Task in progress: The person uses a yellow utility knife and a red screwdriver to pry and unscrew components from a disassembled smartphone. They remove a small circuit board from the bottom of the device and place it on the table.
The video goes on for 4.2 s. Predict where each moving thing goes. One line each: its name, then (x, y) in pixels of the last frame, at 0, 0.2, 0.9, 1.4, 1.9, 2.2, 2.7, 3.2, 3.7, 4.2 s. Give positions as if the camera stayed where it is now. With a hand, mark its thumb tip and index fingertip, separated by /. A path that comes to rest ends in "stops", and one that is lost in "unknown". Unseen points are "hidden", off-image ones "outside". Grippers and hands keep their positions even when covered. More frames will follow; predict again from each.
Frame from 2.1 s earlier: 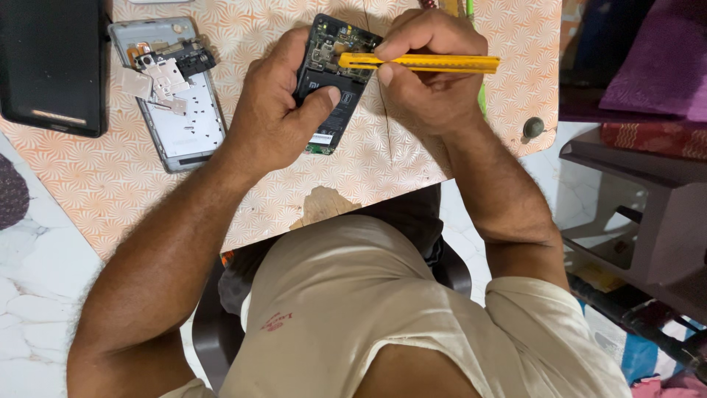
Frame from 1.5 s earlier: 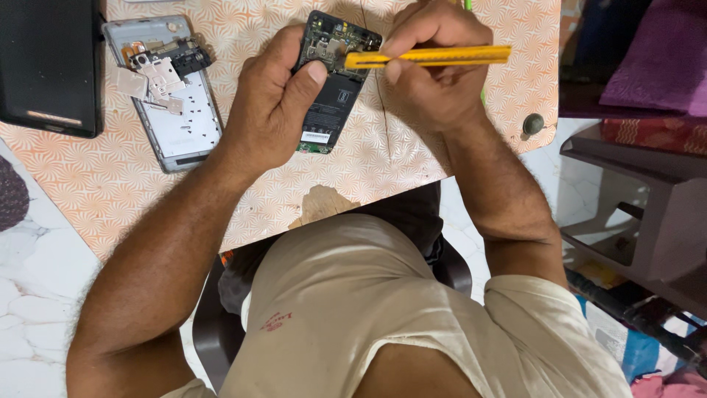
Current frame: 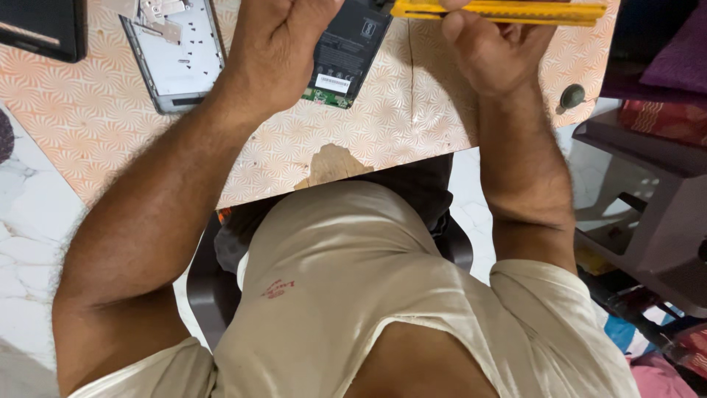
opened smartphone with exposed battery: (345, 44) (348, 43) outside (332, 12) (329, 22) (328, 24) (325, 23) (310, 6) (316, 12) (321, 22)
yellow utility knife: (497, 11) (505, 5) (564, 43) (477, 91) (516, 44) (512, 44) (501, 57) (478, 80) (445, 96) (453, 94)
left hand: outside/(335, 24) outside/(336, 22) outside outside outside outside outside outside outside outside
right hand: (453, 8)/(472, 11) outside/(490, 2) (531, 50)/(536, 19) (443, 79)/(450, 73) (497, 41)/(501, 24) (492, 42)/(495, 24) (474, 56)/(484, 36) (448, 72)/(461, 53) (410, 85)/(422, 73) (418, 87)/(431, 72)

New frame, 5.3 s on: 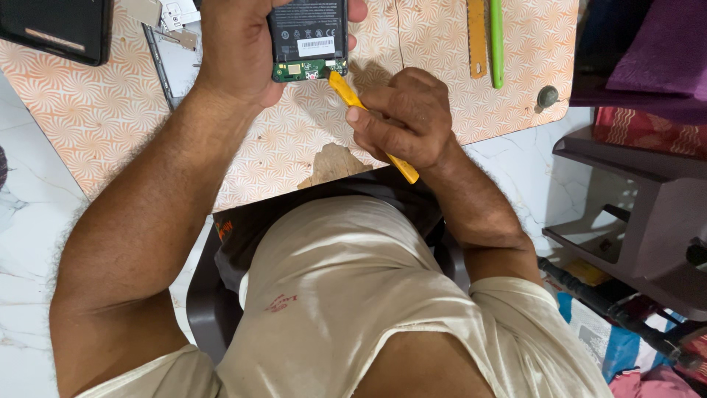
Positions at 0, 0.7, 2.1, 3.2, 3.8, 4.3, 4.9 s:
yellow utility knife: (373, 127) (368, 127) (360, 128) (371, 127) (374, 126) (362, 126) (359, 126)

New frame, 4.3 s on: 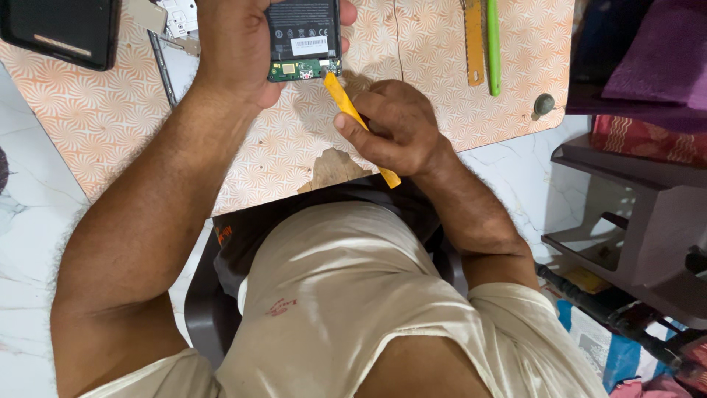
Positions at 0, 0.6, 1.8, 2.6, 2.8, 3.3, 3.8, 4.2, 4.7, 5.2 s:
yellow utility knife: (362, 129) (359, 129) (360, 127) (376, 117) (383, 116) (395, 118) (393, 114) (397, 110) stops
right hand: (339, 124)/(340, 120) (338, 125)/(338, 118) (338, 125)/(340, 119) (343, 104)/(353, 103) (354, 97)/(358, 100) (365, 106)/(375, 98) (364, 103)/(372, 93) stops

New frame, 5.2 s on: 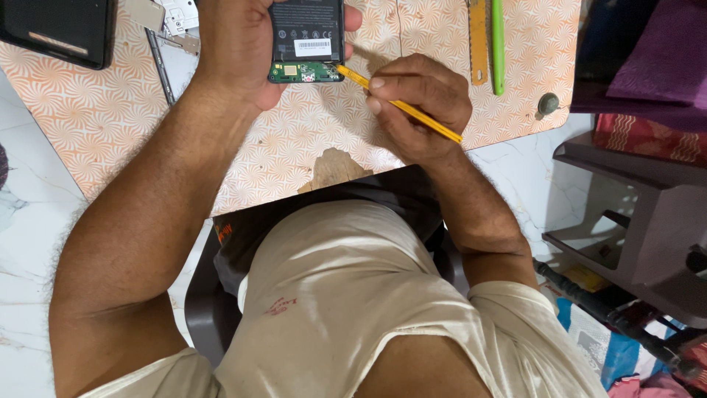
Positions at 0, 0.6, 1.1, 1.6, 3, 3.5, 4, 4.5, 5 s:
yellow utility knife: (399, 104) (429, 115) (385, 143) (389, 143) (425, 95) (426, 85) (429, 89) stops
right hand: (368, 97)/(377, 86) (405, 102)/(416, 89) (356, 136)/(367, 134) (363, 132)/(371, 133) (404, 84)/(416, 72) (406, 76)/(420, 61) (408, 76)/(422, 64) (408, 80)/(422, 65) (409, 83)/(421, 66)

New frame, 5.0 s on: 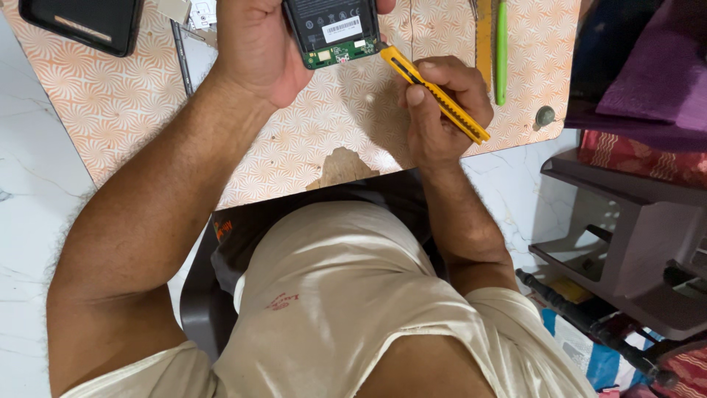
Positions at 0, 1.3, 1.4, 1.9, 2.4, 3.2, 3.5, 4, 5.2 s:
opened smartphone with exposed battery: (334, 27) (338, 25) (338, 25) (337, 26) (337, 39) (351, 41) (347, 38) (348, 33) (370, 20)
yellow utility knife: (434, 94) (396, 118) (395, 118) (400, 119) (424, 80) (419, 86) (418, 86) (415, 84) (468, 85)
left hand: outside outside outside outside outside/(367, 8) (346, 40)/(354, 12) outside/(347, 15) outside/(351, 6) outside
right hand: (418, 85)/(429, 70) (372, 104)/(384, 96) (371, 104)/(382, 95) (382, 104)/(392, 94) (357, 95)/(415, 41) (348, 95)/(410, 47) (344, 97)/(413, 49) (342, 94)/(407, 45) (453, 94)/(459, 55)

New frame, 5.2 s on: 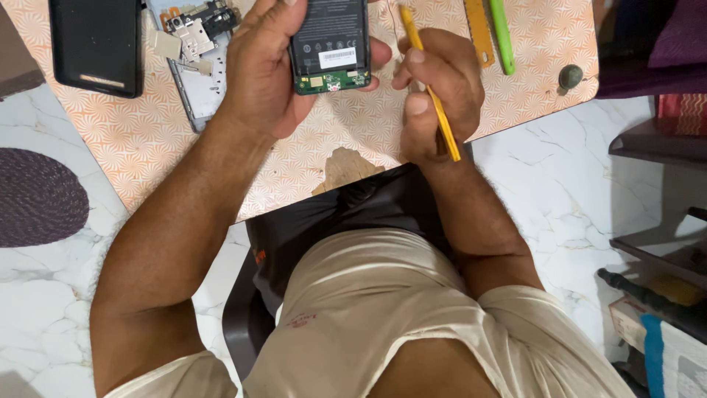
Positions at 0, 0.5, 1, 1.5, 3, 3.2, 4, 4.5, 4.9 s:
opened smartphone with exposed battery: (330, 38) (317, 26) (312, 30) (312, 32) (307, 20) (305, 15) stops
yellow utility knife: (430, 83) (434, 103) (428, 102) (429, 103) (421, 103) (420, 99) (419, 97) (418, 94) (396, 108)
left hand: outside (319, 41)/outside (313, 55)/(328, 11) (311, 53)/(327, 21) (327, 36)/outside (326, 32)/outside (331, 31)/outside (332, 36)/outside (326, 25)/outside
right hand: (417, 94)/(414, 56) (413, 94)/(424, 75) (407, 93)/(421, 75) (408, 91)/(419, 75) (396, 88)/(410, 73) (396, 86)/(412, 71) (394, 86)/(410, 69) (393, 84)/(407, 71) (378, 89)/(378, 89)

